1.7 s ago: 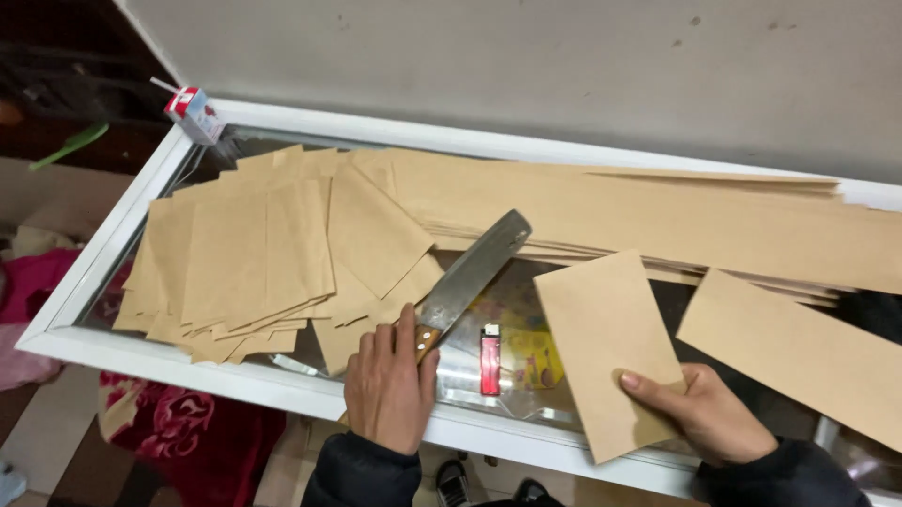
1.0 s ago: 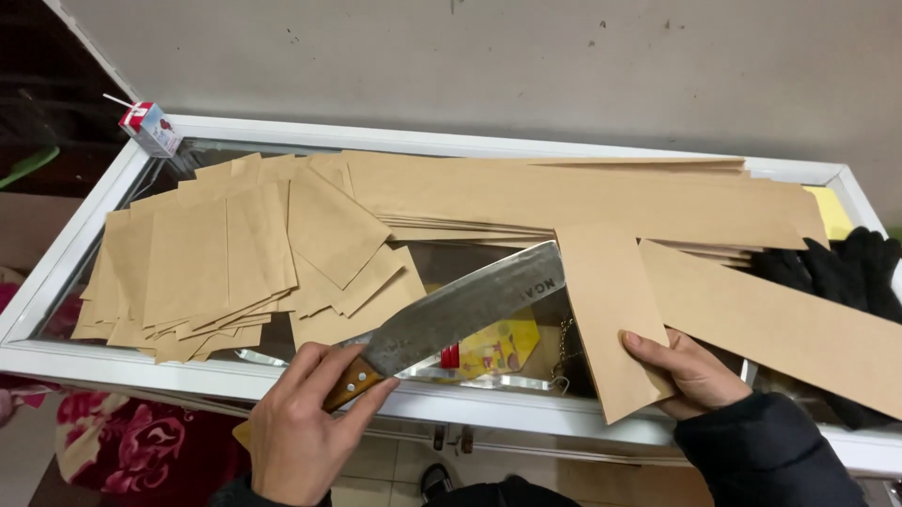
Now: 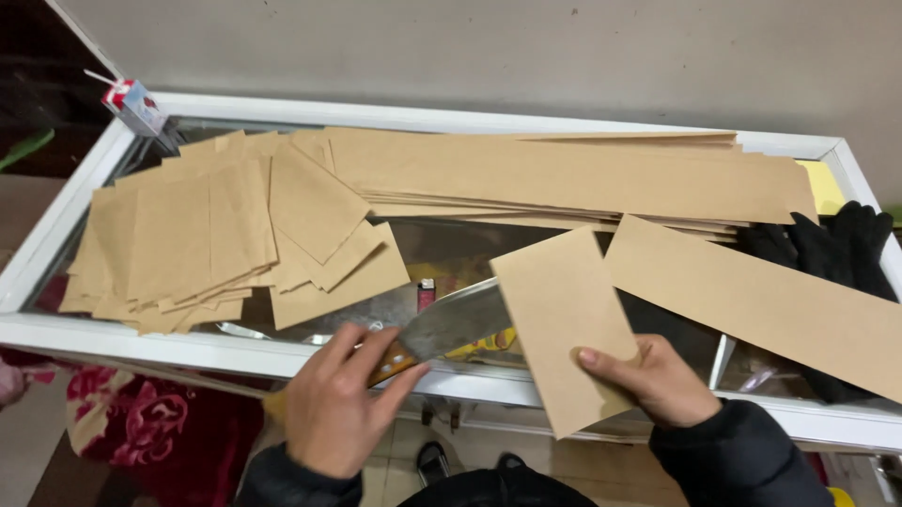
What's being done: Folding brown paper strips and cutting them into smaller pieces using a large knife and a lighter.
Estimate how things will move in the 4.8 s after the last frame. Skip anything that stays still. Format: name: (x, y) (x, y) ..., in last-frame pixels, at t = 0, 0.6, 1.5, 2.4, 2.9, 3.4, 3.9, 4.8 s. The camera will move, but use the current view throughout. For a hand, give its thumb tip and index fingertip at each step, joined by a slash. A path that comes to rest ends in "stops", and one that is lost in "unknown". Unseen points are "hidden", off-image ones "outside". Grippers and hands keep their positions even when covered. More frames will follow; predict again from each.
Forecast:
large knife with wooden handle: (430, 335) (545, 337) (472, 394) (504, 375) (498, 351) (382, 275) stops
folded brown paper piece: (567, 330) (617, 367) (572, 360) (584, 382) (584, 388) (588, 307) (452, 292) (236, 238)
left hand: (428, 370)/(395, 335) (540, 367)/(513, 330) (473, 437)/(425, 406) (501, 411)/(468, 373) (476, 394)/(445, 347) (381, 325)/(347, 306) (405, 331)/(401, 308) (280, 268)/(259, 243)
right hand: (582, 358)/(574, 365) (643, 391)/(633, 407) (606, 378)/(601, 390) (621, 398)/(621, 414) (624, 402)/(638, 419) (606, 323)/(590, 318) (460, 312)/(445, 308) (690, 284)/(672, 271)

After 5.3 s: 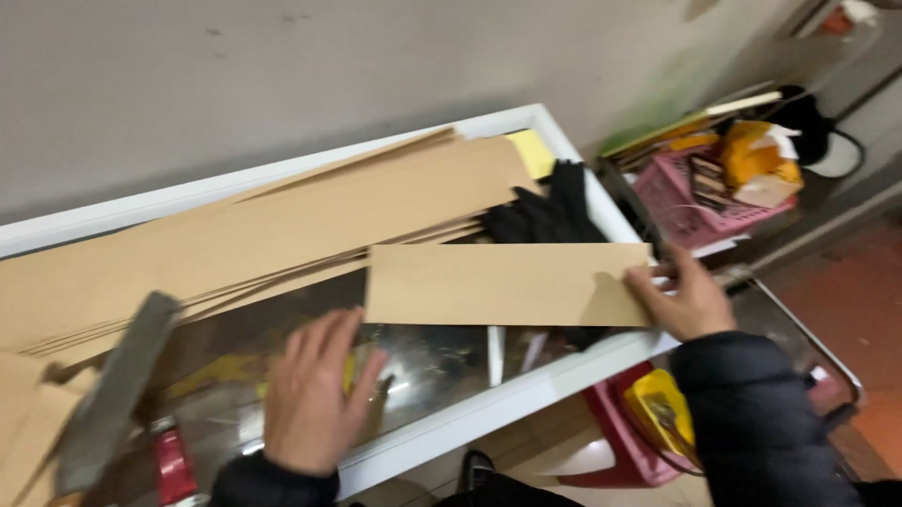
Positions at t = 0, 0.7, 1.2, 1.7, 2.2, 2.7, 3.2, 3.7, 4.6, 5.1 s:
red lighter: (172, 461) (172, 461) (172, 461) (172, 461) (172, 461) (172, 461) (172, 461) (172, 461) (172, 461) (184, 441)
medium brown paper strip: (507, 284) (472, 304) (452, 306) (351, 372) (371, 377) (385, 382) (385, 389) (384, 391) (380, 377) (405, 346)
left hand: (383, 354)/(360, 309) (408, 320)/(364, 309) (267, 378)/(263, 386) (125, 436)/(117, 369) (375, 418)/(362, 370) (345, 416)/(316, 368) (287, 430)/(269, 379) (285, 430)/(273, 379) (291, 429)/(279, 386) (183, 473)/(174, 429)
right hand: (630, 276)/(659, 248) (630, 294)/(629, 297) (583, 301)/(581, 304) (421, 355)/(421, 376) (408, 346)/(403, 364) (407, 356)/(411, 370) (413, 357)/(417, 373) (412, 358)/(417, 376) (347, 360)/(343, 342) (287, 404)/(282, 368)

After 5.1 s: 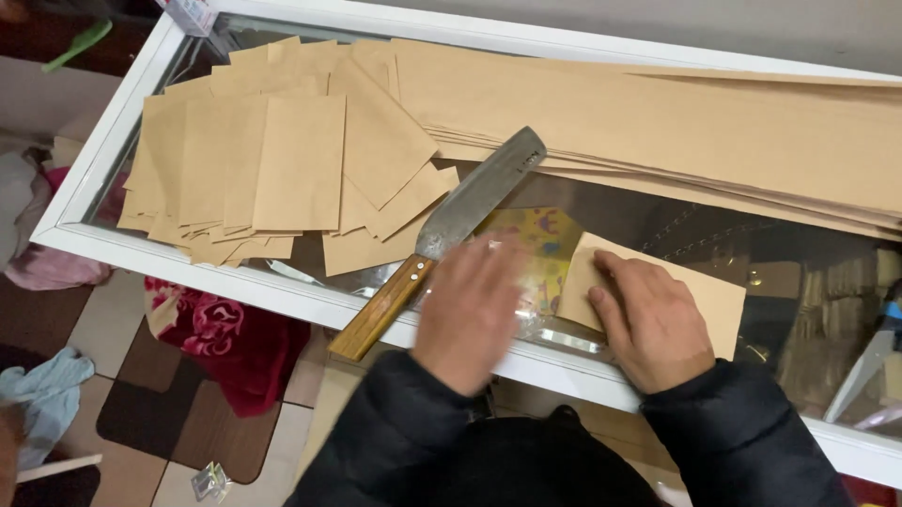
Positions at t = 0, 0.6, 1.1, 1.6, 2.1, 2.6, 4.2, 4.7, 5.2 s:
red lighter: (512, 269) (532, 257) (579, 242) (582, 223) (553, 314) (581, 236) (534, 292) stops
medium brown paper strip: (653, 300) (654, 300) (655, 302) (652, 298) (658, 303) (652, 302) outside outside outside
left hand: (512, 294)/(532, 257) (536, 281)/(527, 256) (574, 258)/(582, 242) (577, 237)/(582, 216) (546, 328)/(557, 313) (571, 253)/(577, 233) outside outside outside
right hand: (594, 291)/(598, 256) (587, 292)/(591, 255) (582, 300)/(581, 281) stops

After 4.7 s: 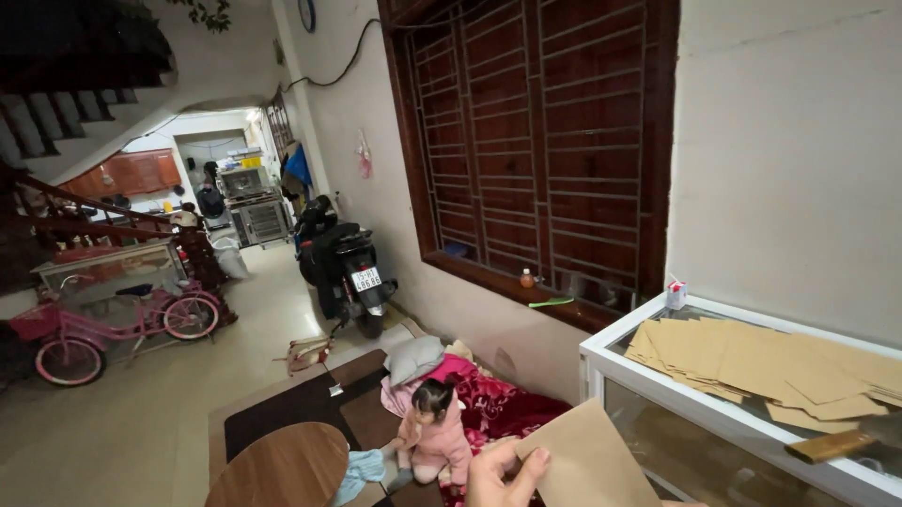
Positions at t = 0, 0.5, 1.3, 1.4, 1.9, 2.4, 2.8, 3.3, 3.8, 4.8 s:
large knife with wooden handle: (871, 435) (871, 435) (871, 435) outside outside outside outside outside outside outside
medium brown paper strip: (589, 462) outside outside outside outside outside outside outside outside outside
left hand: (546, 448)/(552, 455) (569, 454)/(575, 461) (900, 479)/(881, 446) (879, 477)/(857, 437) outside/(882, 422) outside outside outside outside outside

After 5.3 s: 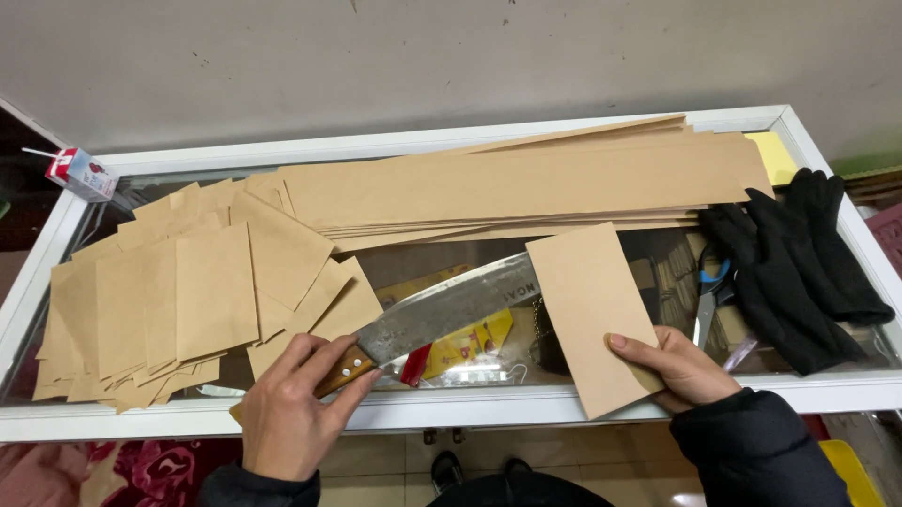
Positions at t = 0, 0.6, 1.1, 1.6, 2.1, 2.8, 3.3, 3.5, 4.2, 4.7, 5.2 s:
large knife with wooden handle: (397, 331) (464, 322) (476, 320) (470, 316) (468, 317) (450, 338) (459, 341) (455, 338) (399, 294) (367, 329) (352, 342)
medium brown paper strip: (595, 318) (550, 350) (565, 348) (563, 345) (560, 346) (581, 356) (551, 367) (546, 369) (566, 385) (572, 333) (514, 309)
left hand: (377, 374)/(358, 339) (455, 352)/(430, 322) (463, 354)/(441, 321) (456, 352)/(435, 320) (457, 349)/(435, 318) (425, 380)/(402, 337) (443, 373)/(422, 336) (443, 367)/(422, 334) (377, 347)/(350, 310) (360, 369)/(333, 344) (373, 375)/(343, 333)
right hand: (612, 341)/(602, 354) (570, 372)/(560, 385) (583, 371)/(574, 384) (581, 369)/(572, 384) (580, 369)/(574, 387) (605, 376)/(608, 397) (579, 384)/(581, 405) (575, 386)/(572, 406) (596, 401)/(593, 414) (591, 358)/(580, 378) (523, 338)/(510, 357)

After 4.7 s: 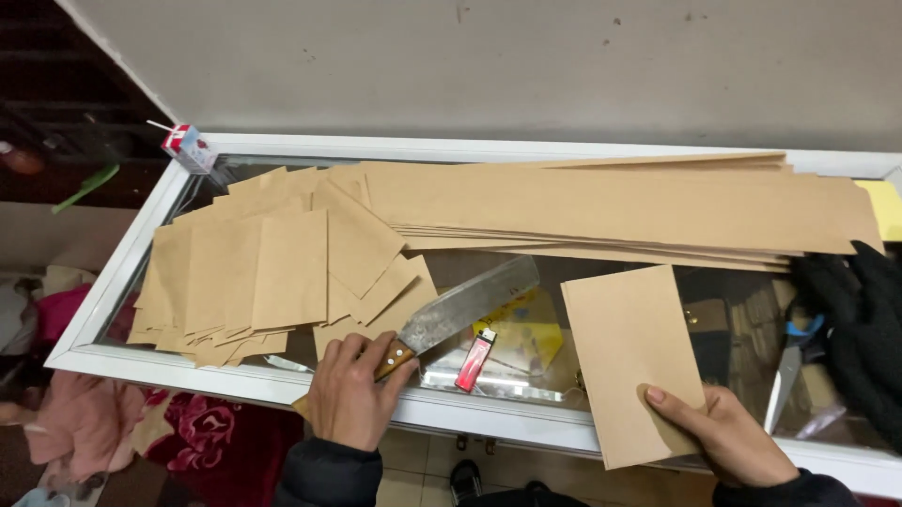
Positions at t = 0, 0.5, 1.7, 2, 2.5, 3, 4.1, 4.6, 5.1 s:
large knife with wooden handle: (427, 327) (420, 338) (418, 341) (371, 310) (279, 282) stops
red lighter: (475, 361) (475, 361) (475, 361) (475, 361) (475, 361) (462, 347) (400, 349) stops
medium brown paper strip: (634, 365) (576, 331) (268, 270) (268, 270) (268, 270) (268, 270) (268, 270) (268, 270) hidden
long brown paper strip: (620, 208) (620, 208) (620, 208) (620, 208) (620, 208) (576, 208) (584, 203) (707, 316) (591, 326)
left hand: (413, 365)/(390, 336) (427, 373)/(403, 327) (402, 391)/(391, 344) (329, 362)/(328, 327) (278, 325)/(261, 305) (464, 356)/(456, 324) (475, 340)/(468, 312) (594, 291)/(616, 286) (360, 195)/(355, 196)
right hand: (649, 394)/(634, 413) (581, 362)/(562, 378) (540, 371)/(519, 364) (582, 369)/(559, 358) (834, 245)/(840, 238) (817, 230)/(842, 235) (830, 194)/(832, 211) unknown

